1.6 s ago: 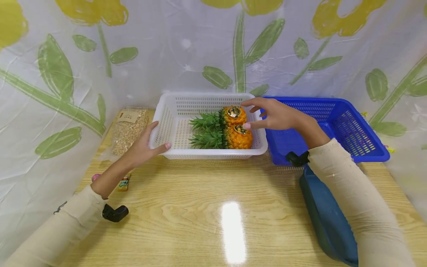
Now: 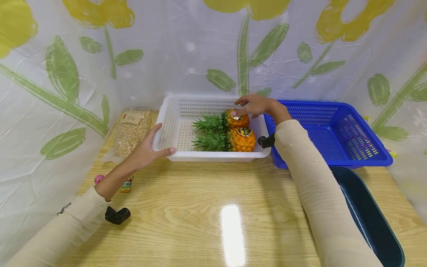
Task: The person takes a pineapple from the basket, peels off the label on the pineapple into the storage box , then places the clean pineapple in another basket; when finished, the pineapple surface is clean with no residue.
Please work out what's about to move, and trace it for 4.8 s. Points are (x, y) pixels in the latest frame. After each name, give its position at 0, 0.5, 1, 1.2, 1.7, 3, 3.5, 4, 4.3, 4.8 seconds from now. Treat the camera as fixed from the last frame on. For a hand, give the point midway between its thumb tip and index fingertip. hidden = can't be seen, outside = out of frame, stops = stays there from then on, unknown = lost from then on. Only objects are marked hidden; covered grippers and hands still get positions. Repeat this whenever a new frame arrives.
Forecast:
right hand: (228, 109) (225, 112) (223, 116) (224, 117) (225, 119) (226, 118) (227, 117) (227, 118) (224, 117) (222, 119)

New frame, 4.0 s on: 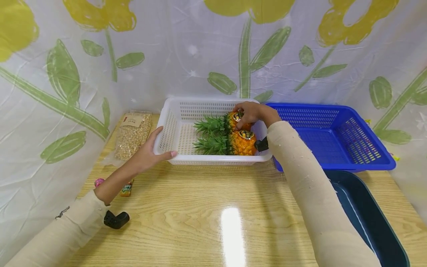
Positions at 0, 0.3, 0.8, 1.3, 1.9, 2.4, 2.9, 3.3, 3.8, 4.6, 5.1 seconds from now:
small pineapple with green crown: (230, 122) (230, 122) (230, 122) (230, 122) (230, 120) (229, 112) (228, 112) (232, 117) (233, 147) (237, 200) (233, 194)
round black and gold label: (238, 116) (238, 116) (238, 116) (238, 116) (237, 112) (239, 104) (245, 104) (253, 110) (258, 139) (259, 191) (252, 190)
right hand: (229, 120) (226, 120) (223, 121) (224, 122) (225, 117) (225, 108) (226, 108) (232, 114) (235, 142) (237, 192) (234, 191)

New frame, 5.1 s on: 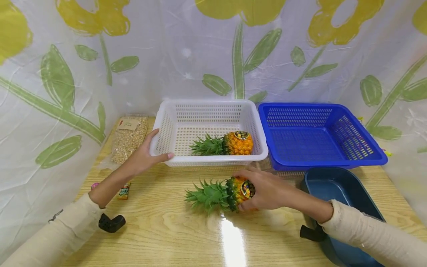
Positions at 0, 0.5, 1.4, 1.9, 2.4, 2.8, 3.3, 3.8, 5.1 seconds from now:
left hand: (160, 139) (161, 140) (182, 157) (206, 180) (212, 189) stops
right hand: (230, 190) (228, 187) (227, 187) (228, 186) (228, 185) (228, 185) (228, 184) (235, 184) (238, 181)

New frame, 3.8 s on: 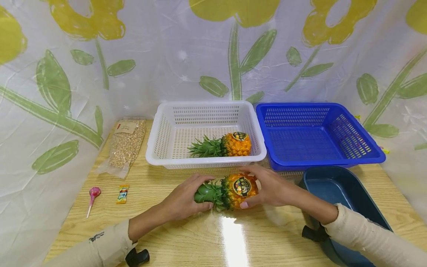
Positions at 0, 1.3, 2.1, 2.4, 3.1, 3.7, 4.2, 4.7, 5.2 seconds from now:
round black and gold label: (242, 186) (241, 186) (242, 189) (242, 184) (259, 189) (286, 186) (308, 186) (316, 187) (316, 188)
right hand: (234, 185) (237, 182) (240, 181) (242, 180) (255, 183) (278, 177) (301, 177) (311, 178) (308, 181)

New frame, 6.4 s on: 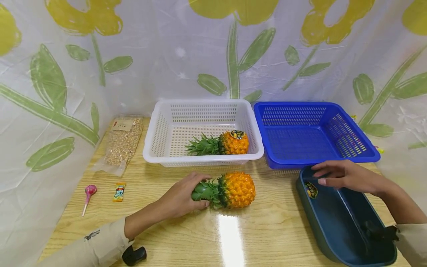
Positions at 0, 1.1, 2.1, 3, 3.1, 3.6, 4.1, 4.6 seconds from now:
small pineapple with green crown: (225, 191) (226, 191) (225, 191) (225, 192) (225, 191) (228, 192) (239, 189) (255, 183)
left hand: (205, 190) (205, 190) (205, 189) (206, 189) (206, 190) (209, 191) (205, 185) (196, 169)
right hand: (309, 174) (252, 174) (219, 185) (220, 190) (220, 191) (224, 192) (236, 187) (252, 181)

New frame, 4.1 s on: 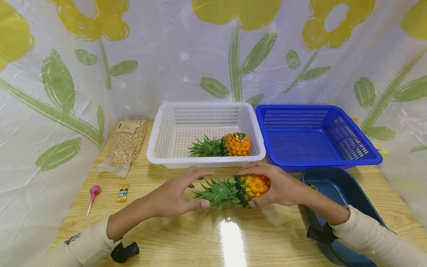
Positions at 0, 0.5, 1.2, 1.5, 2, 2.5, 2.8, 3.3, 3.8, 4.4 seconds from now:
small pineapple with green crown: (240, 190) (256, 184) (286, 170) (292, 159) (301, 135) (307, 123) (309, 122) (309, 127) (303, 128) (298, 129)
left hand: (207, 186) (199, 169) (190, 159) (188, 159) (189, 164) stops
right hand: (238, 188) (254, 181) (282, 167) (288, 155) (298, 133) (304, 121) (307, 119) (305, 123) (297, 125) (293, 124)

